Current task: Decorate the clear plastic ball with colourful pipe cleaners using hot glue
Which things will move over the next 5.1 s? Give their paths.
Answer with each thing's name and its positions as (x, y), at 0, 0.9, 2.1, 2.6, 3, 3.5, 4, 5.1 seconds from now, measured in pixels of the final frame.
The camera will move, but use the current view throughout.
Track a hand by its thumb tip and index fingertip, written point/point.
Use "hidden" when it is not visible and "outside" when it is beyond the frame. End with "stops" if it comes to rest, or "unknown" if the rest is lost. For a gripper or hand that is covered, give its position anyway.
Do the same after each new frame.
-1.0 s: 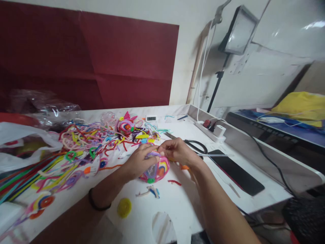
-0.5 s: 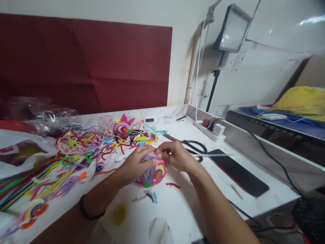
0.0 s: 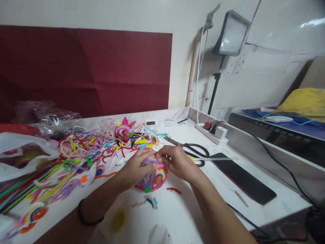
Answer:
clear plastic ball decorated with pipe cleaners: (153, 176) (153, 176) (153, 176) (153, 176) (153, 176) (150, 174) (150, 173) (150, 169)
left hand: (154, 164)/(158, 153) (155, 165)/(158, 152) (155, 165)/(159, 152) (154, 165)/(156, 152) (154, 166)/(155, 151) (151, 158)/(153, 148) (150, 155)/(154, 148) (153, 179)/(149, 151)
right hand: (164, 160)/(156, 161) (163, 159)/(157, 163) (161, 161)/(156, 167) (162, 165)/(157, 172) (166, 165)/(161, 173) (162, 167)/(160, 173) (161, 164)/(161, 169) (160, 162)/(157, 166)

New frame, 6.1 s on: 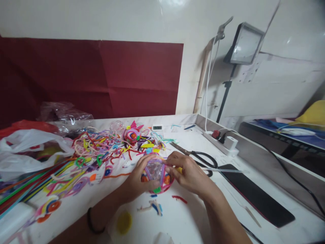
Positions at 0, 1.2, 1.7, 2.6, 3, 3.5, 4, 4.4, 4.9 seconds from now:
left hand: (159, 182)/(155, 156) (157, 168)/(150, 151) (146, 159)/(148, 151) (139, 170)/(145, 159) (142, 171)/(149, 164) (142, 170)/(149, 163) (141, 172)/(149, 162) (139, 172)/(147, 161) (139, 169)/(145, 156)
right hand: (167, 167)/(162, 170) (161, 162)/(158, 167) (161, 164)/(161, 169) (160, 166)/(157, 165) (162, 167)/(158, 164) (162, 166)/(158, 166) (162, 167)/(158, 163) (163, 167)/(159, 164) (162, 169)/(155, 160)

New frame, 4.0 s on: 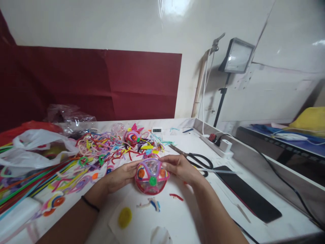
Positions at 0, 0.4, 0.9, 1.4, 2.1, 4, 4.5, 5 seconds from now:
left hand: (142, 170)/(148, 161) (140, 170)/(147, 161) (140, 167)/(145, 156) (156, 179)/(154, 159) (152, 180)/(153, 161) unknown
right hand: (161, 165)/(157, 163) (161, 165)/(158, 163) (160, 167)/(154, 160) (160, 168)/(153, 161) (157, 167)/(151, 162) (124, 141)/(135, 133) unknown

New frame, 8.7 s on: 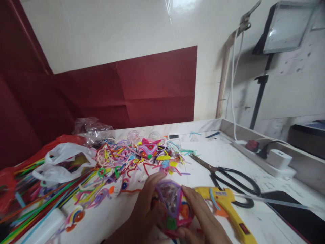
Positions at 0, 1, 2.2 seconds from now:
left hand: (163, 208)/(164, 178) (143, 166)/(148, 167) (144, 198)/(149, 191)
right hand: (181, 225)/(183, 189) outside/(215, 242) (207, 229)/(200, 212)

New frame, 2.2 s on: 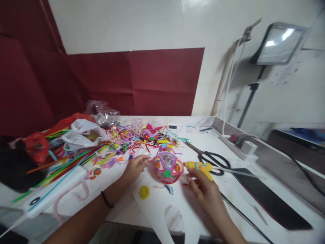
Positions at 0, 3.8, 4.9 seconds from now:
clear plastic ball decorated with pipe cleaners: (167, 167) (168, 168) (161, 163)
left hand: (148, 161)/(152, 159) (169, 181)/(162, 154) (159, 173)/(152, 146)

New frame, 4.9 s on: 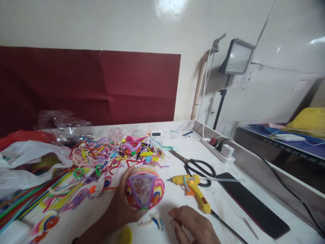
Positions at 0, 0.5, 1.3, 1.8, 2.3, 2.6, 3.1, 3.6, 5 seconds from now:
clear plastic ball decorated with pipe cleaners: (145, 189) (149, 197) (153, 205) (153, 206) (153, 207) (154, 208) (154, 206) (154, 208) (160, 211)
yellow felt piece: (155, 159) (155, 159) (155, 158) (154, 158) (157, 154) (157, 161) (153, 173) stops
yellow felt piece: (147, 154) (147, 154) (147, 154) (147, 154) (147, 154) (147, 154) (149, 152) (151, 150) (143, 177)
left hand: (143, 205)/(132, 169) (150, 215)/(141, 176) (150, 231)/(144, 183) (151, 232)/(144, 183) (149, 234)/(144, 184) (152, 238)/(146, 185) (149, 221)/(149, 187) (156, 233)/(148, 186) outside/(157, 200)

